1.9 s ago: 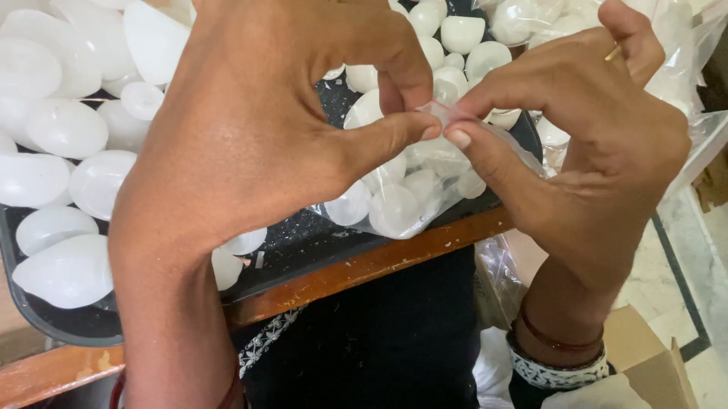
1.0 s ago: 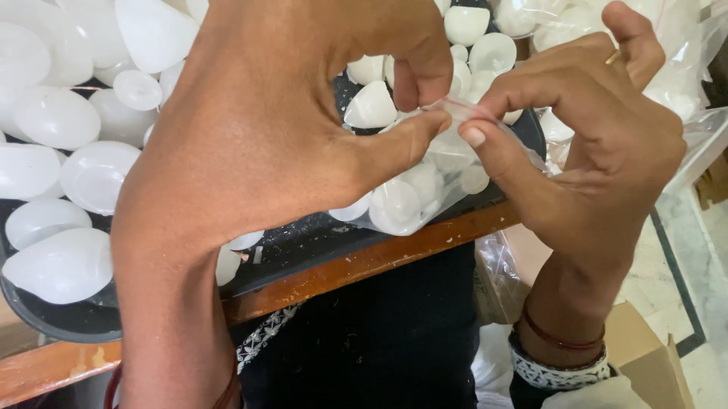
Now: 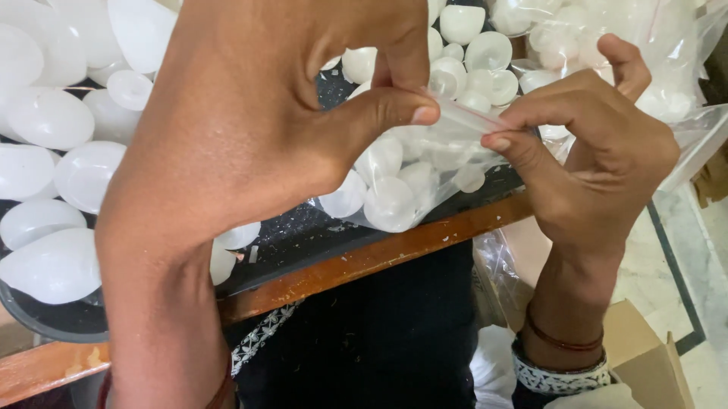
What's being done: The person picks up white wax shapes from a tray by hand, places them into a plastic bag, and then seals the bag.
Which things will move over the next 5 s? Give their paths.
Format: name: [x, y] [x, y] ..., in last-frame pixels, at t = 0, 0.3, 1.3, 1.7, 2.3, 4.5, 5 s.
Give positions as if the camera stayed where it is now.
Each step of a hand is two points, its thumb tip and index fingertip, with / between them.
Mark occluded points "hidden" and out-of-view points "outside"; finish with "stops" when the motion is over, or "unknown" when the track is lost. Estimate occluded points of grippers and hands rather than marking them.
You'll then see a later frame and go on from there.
clear zip bag of white wax shapes: [412, 165] [422, 166] [444, 134] [605, 115] [719, 124] [697, 111] [683, 124]
left hand: [423, 114]/[388, 100] [427, 120]/[400, 112] [428, 46]/[407, 48] [589, 24]/[563, 14] [689, 12]/outside unknown
right hand: [485, 126]/[506, 133] [477, 147]/[506, 101] [524, 115]/[539, 127] [590, 195]/[591, 83] outside outside outside

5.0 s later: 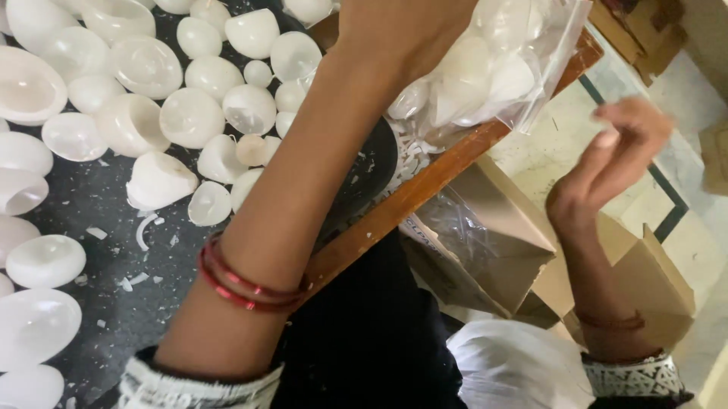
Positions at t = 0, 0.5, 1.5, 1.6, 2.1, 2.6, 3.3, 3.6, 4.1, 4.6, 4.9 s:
clear zip bag of white wax shapes: [437, 111] [263, 302] stops
clear zip bag with red stripe: hidden hidden [299, 360] [205, 395] outside outside outside [136, 401] [50, 348] [187, 330] [79, 377]
right hand: [612, 130]/[610, 113] [454, 254]/[455, 238] [337, 278]/[314, 247] [247, 286]/[229, 259] [162, 313]/[158, 292] [234, 349]/[250, 328] [348, 368]/[319, 346] [295, 358]/[269, 307] outside/[132, 317] [340, 387]/[319, 338] outside

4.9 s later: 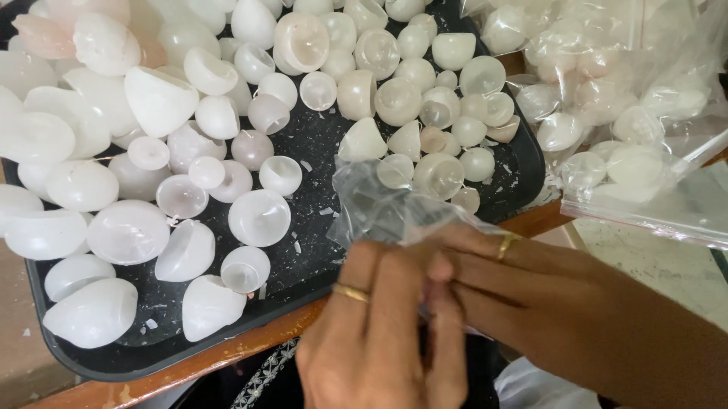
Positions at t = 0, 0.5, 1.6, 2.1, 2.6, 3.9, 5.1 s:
clear zip bag with red stripe: [392, 216] [353, 244] [394, 204] [387, 134] [388, 199] [410, 186] [356, 162]
beige wax dome with wick: [356, 94] [356, 94] [406, 166] [409, 166] [411, 163] [430, 167] [338, 169]
white wax dome: [398, 101] [398, 101] hidden hidden hidden [439, 105] [347, 222]
left hand: [431, 269]/[433, 253] [314, 272]/[317, 189] [383, 202]/[369, 123] [349, 149]/[359, 55] [350, 203]/[374, 116] [386, 198]/[395, 101] [312, 183]/[338, 111]
right hand: [475, 331]/[449, 292] [361, 106]/[351, 54] [432, 202]/[418, 118] [499, 133]/[490, 107] [402, 121]/[372, 69] [447, 131]/[442, 82] [484, 58]/[484, 21]

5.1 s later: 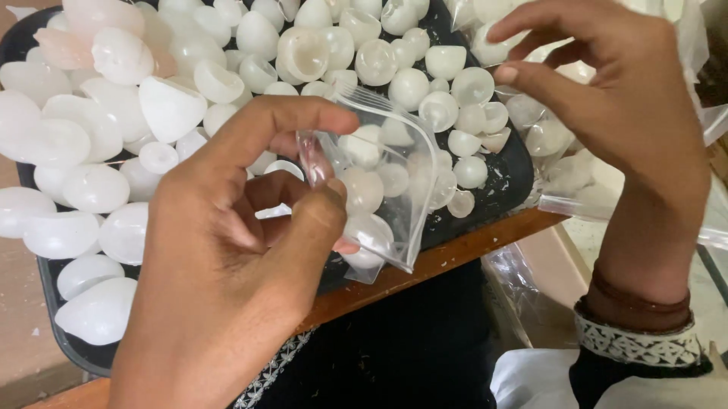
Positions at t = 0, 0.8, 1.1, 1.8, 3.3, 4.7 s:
clear zip bag with red stripe: [375, 182] [376, 192] [384, 202] [378, 200] [376, 221] [384, 225]
beige wax dome with wick: [359, 191] hidden hidden [349, 198] stops
white wax dome: [367, 239] [341, 255] [350, 264] [351, 260] [360, 264] [363, 264]
white wax dome: hidden [451, 53] [390, 194] [368, 233] [377, 233] [380, 231]
left hand: [334, 202]/[359, 135] [346, 177]/[349, 119] [338, 191]/[343, 108] [309, 186]/[339, 154] [336, 209]/[337, 156] [346, 213]/[342, 161]
right hand: [496, 78]/[496, 43] [480, 55]/[456, 18] [424, 233]/[415, 123] [509, 99]/[507, 74] [394, 102]/[390, 61] [427, 58]/[416, 41]

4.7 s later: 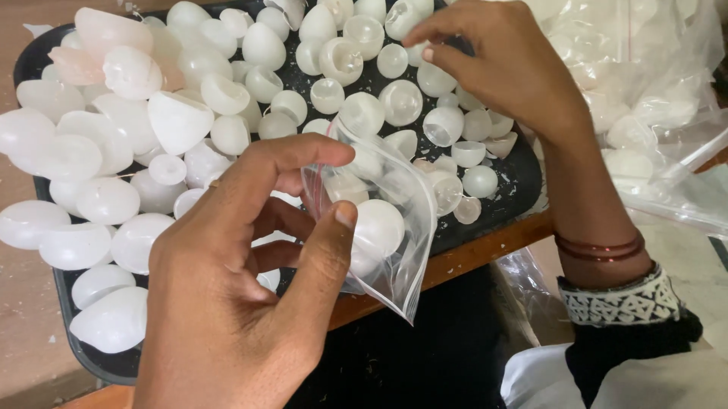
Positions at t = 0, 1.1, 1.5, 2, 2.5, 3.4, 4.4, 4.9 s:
clear zip bag with red stripe: [381, 222] [385, 214] [398, 194] [408, 220] [381, 223] [428, 214] [439, 207] [448, 210]
beige wax dome with wick: [347, 191] [353, 206] [355, 212] [339, 238] [319, 271] hidden hidden hidden
white wax dome: [362, 259] [379, 251] [385, 248] [376, 244] hidden hidden hidden hidden
white wax dome: [378, 227] [378, 231] [388, 215] [404, 204] [368, 257] hidden hidden hidden
left hand: [344, 210]/[340, 159] [337, 207]/[335, 148] [322, 108]/[358, 97] [334, 201]/[333, 173] [326, 171]/[305, 151] [400, 208]/[392, 192] [425, 209]/[418, 200] [430, 216]/[420, 212]
right hand: [426, 56]/[414, 40] [433, 313]/[431, 230] [488, 188]/[479, 165] [526, 164]/[520, 118] [509, 158]/[509, 151] [477, 177]/[490, 161] [454, 174]/[475, 172] [447, 194]/[466, 180]

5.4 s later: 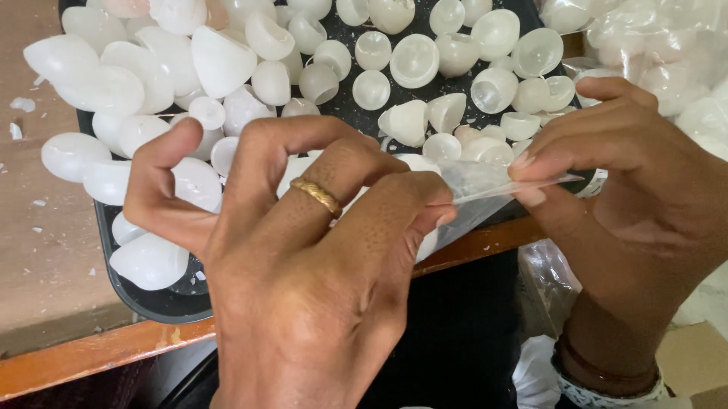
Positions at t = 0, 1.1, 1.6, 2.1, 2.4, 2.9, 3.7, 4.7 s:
clear zip bag with red stripe: [466, 202] [428, 198] [414, 217] [395, 216] [388, 216] [373, 219] [386, 184] hidden
white wax dome: hidden [392, 225] [396, 235] [371, 239] [361, 240] [347, 236] [363, 248] hidden
left hand: [424, 199]/[436, 193] [337, 201]/[327, 198] [380, 191]/[365, 193] [317, 175]/[314, 189] [317, 214]/[298, 208] [306, 249]/[295, 240] [231, 144]/[271, 120] [390, 191]/[349, 126]
right hand: [516, 174]/[539, 172] [547, 137]/[558, 138] [428, 212]/[425, 166] [465, 184]/[467, 168] [488, 188]/[485, 179] [485, 215]/[492, 188] [410, 286]/[415, 180] unknown

